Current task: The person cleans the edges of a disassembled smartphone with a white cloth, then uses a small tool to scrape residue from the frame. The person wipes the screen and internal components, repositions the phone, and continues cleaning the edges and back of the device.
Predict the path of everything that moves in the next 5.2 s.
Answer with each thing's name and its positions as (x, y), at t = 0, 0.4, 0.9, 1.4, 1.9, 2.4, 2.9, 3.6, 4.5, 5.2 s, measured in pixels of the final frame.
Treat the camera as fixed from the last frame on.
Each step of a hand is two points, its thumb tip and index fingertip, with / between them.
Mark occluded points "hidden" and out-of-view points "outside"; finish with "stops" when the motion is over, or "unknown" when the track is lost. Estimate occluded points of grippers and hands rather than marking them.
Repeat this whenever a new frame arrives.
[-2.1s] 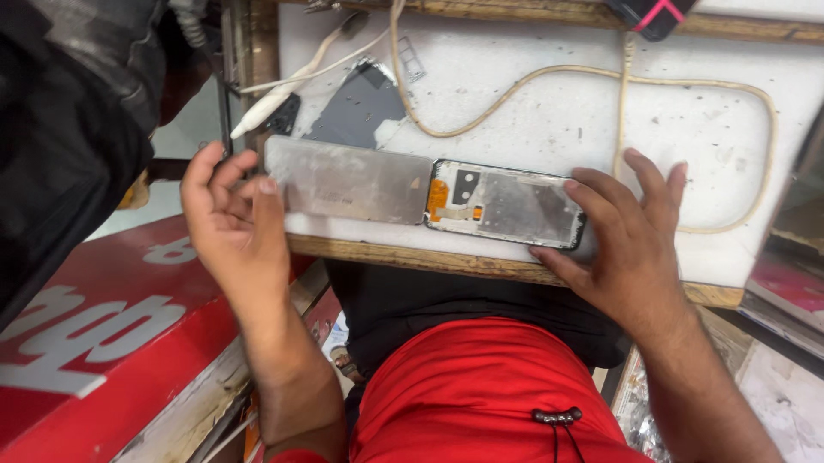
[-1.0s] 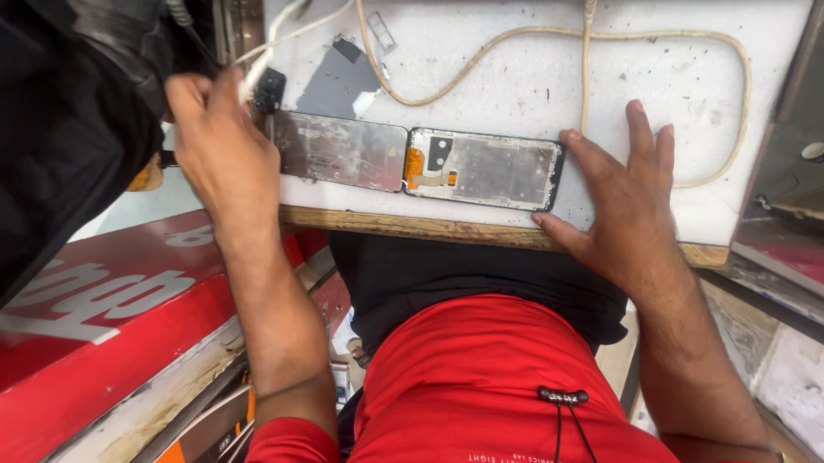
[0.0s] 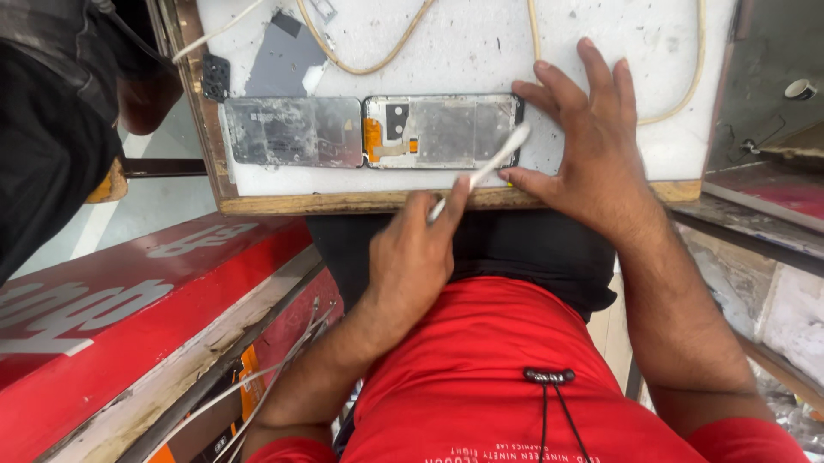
white toothbrush: (479, 175) (483, 155) (478, 165) (480, 150) (475, 172) (342, 117) (218, 37) (219, 69) stops
smartphone frame with orange flex cable: (443, 131) (446, 129) (443, 127) (446, 129) (444, 128) (425, 124) stops
left hand: (442, 215)/(468, 171) (440, 219)/(466, 166) (432, 207)/(468, 161) (432, 209)/(464, 160) (434, 209)/(469, 159) (328, 176)/(320, 131) (212, 72)/(182, 38) (295, 143)/(212, 105) (302, 140)/(218, 94) (316, 161)/(311, 94)
right hand: (503, 178)/(541, 71) (506, 182)/(533, 79) (510, 175)/(539, 74) (507, 177)/(535, 78) (508, 175)/(539, 77) (511, 175)/(535, 85) (582, 100)/(586, 129) (568, 111)/(581, 90) (570, 111)/(562, 114) (567, 108)/(558, 109)

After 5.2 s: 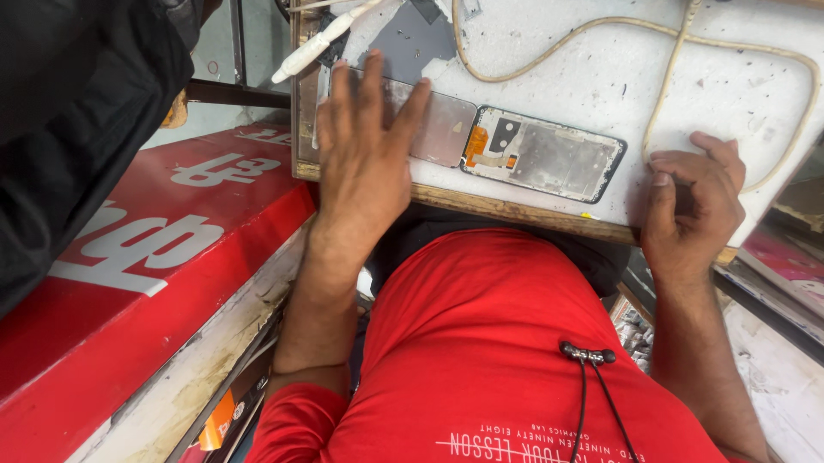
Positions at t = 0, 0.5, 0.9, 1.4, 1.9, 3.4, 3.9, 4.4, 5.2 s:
white toothbrush: (332, 31) (332, 31) (332, 31) (329, 20) (380, 121) (443, 181) (482, 204) (756, 49) (791, 72)
smartphone frame with orange flex cable: (543, 154) (543, 154) (543, 154) (543, 154) (517, 149) (528, 153) stops
phone screen panel with metal back: (406, 118) (422, 149) (571, 148) (650, 178) stops
small black camera lens cover: (333, 49) (333, 49) (333, 49) (333, 49) (333, 49) (333, 49) (333, 49) (333, 49) (366, 80)
left hand: (392, 152)/(418, 86) (422, 160)/(439, 103) (559, 238)/(650, 132) (316, 52)/(297, 9) (358, 187)/(354, 141) (426, 220)/(428, 177) (456, 233)/(450, 187) (307, 81)/(301, 63) (350, 85)/(343, 53)
right hand: (666, 175)/(659, 174) (650, 192)/(649, 184) (547, 172)/(579, 113) (749, 213)/(795, 163) (507, 205)/(507, 162) (495, 190)/(499, 143) (537, 202)/(529, 180) (774, 122)/(766, 103) (629, 171)/(633, 188)

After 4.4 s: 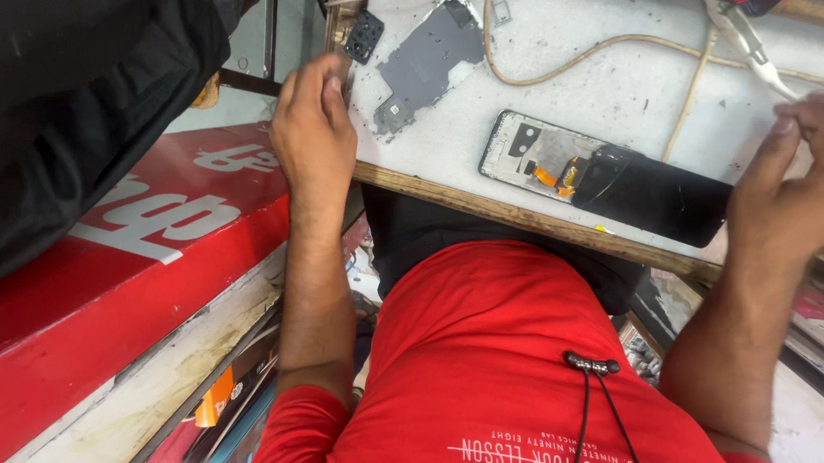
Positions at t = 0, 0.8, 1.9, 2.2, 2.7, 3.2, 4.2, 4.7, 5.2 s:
white toothbrush: (770, 75) (802, 95) stops
phone screen panel with metal back: (654, 195) (654, 195) (654, 195) (654, 195) (649, 185) (676, 214) (433, 161) (457, 168) (695, 205)
small black camera lens cover: (364, 36) (394, 83) stops
left hand: (338, 84)/(334, 66) (378, 89)/(374, 59) (489, 127)/(473, 140) (458, 177)/(453, 174) (481, 170)/(465, 177) (615, 214)/(654, 188) (471, 157)/(421, 108) (501, 154)/(501, 118) (660, 196)/(709, 158)
right hand: (786, 145)/(779, 126) (644, 184)/(647, 201) (535, 202)/(573, 133) (534, 201)/(572, 133) (645, 245)/(698, 164) (652, 272)/(741, 200) (664, 157)/(649, 150) (610, 214)/(609, 205) (737, 209)/(791, 184)

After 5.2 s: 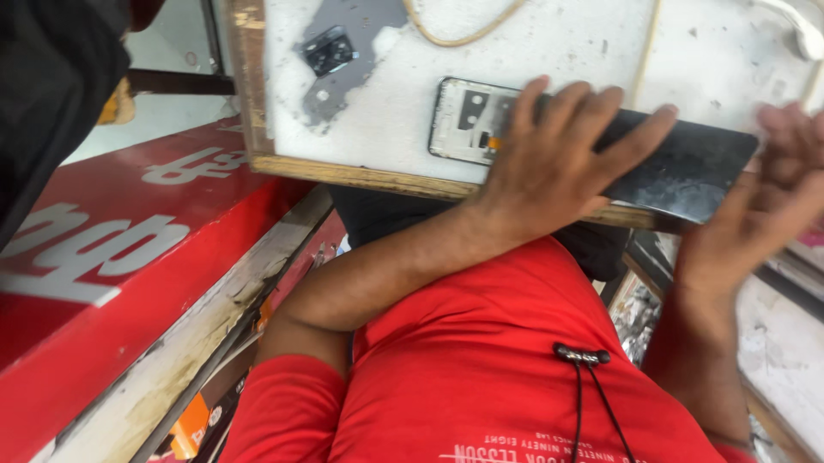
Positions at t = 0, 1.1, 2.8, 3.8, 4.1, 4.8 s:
smartphone frame with orange flex cable: (496, 125) (496, 125) (496, 125) (503, 141) (503, 139) (504, 133)
phone screen panel with metal back: (669, 165) (651, 161) stops
left hand: (633, 156)/(678, 111) (263, 98)/(248, 79) unknown
right hand: (717, 166)/(778, 130) (513, 190)/(504, 157) (501, 182)/(504, 150) (471, 175)/(479, 140) stops

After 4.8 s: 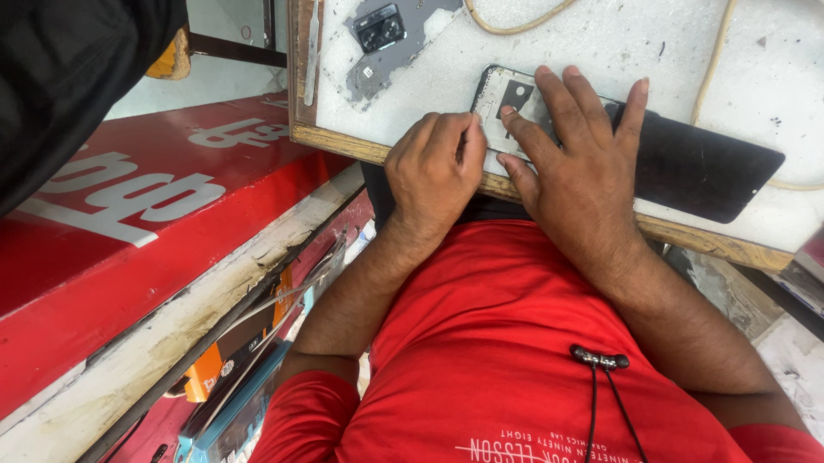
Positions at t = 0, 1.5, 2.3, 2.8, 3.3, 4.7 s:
left hand: (475, 120)/(469, 123) (479, 113)/(473, 113) (479, 115)/(470, 120) (480, 113)/(472, 115) (489, 94)/(477, 105) unknown
right hand: (502, 161)/(512, 125) (503, 161)/(510, 122) (503, 160)/(510, 121) (504, 161)/(510, 123) (505, 160)/(511, 122) (528, 176)/(541, 72)

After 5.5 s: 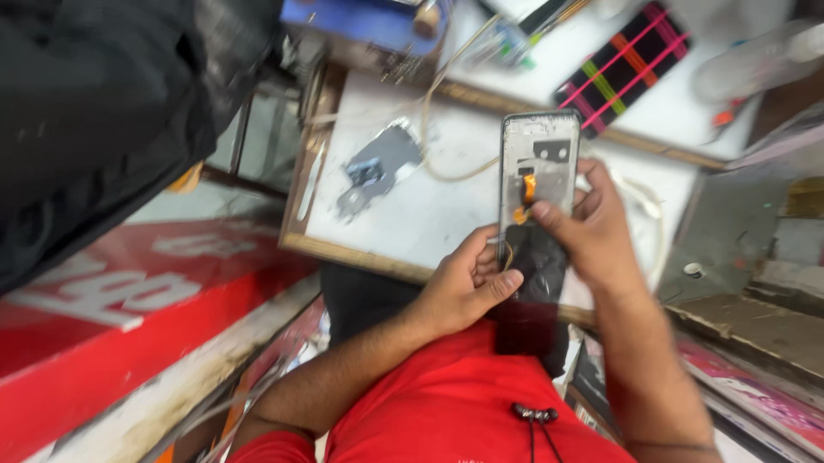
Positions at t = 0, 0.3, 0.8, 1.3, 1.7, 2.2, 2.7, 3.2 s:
smartphone frame with orange flex cable: (538, 186) (603, 259) (586, 265) (575, 252) (498, 244) (499, 238) (493, 256) (504, 240)
phone screen panel with metal back: (532, 289) (479, 312) (470, 304) (475, 269) (428, 241) (432, 229) (416, 243) (420, 227)
left hand: (513, 274)/(509, 231) (512, 297)/(522, 270) (519, 279)/(543, 250) (506, 256)/(534, 224) (447, 235)/(473, 211) (454, 224)/(469, 203) (452, 245)/(461, 221) (463, 265)/(479, 203)
right hand: (536, 210)/(556, 172) (613, 263)/(603, 229) (605, 283)/(584, 253) (585, 269)/(573, 246) (560, 246)/(546, 229) (556, 246)/(544, 212) (564, 262)/(561, 240) (553, 259)/(560, 246)

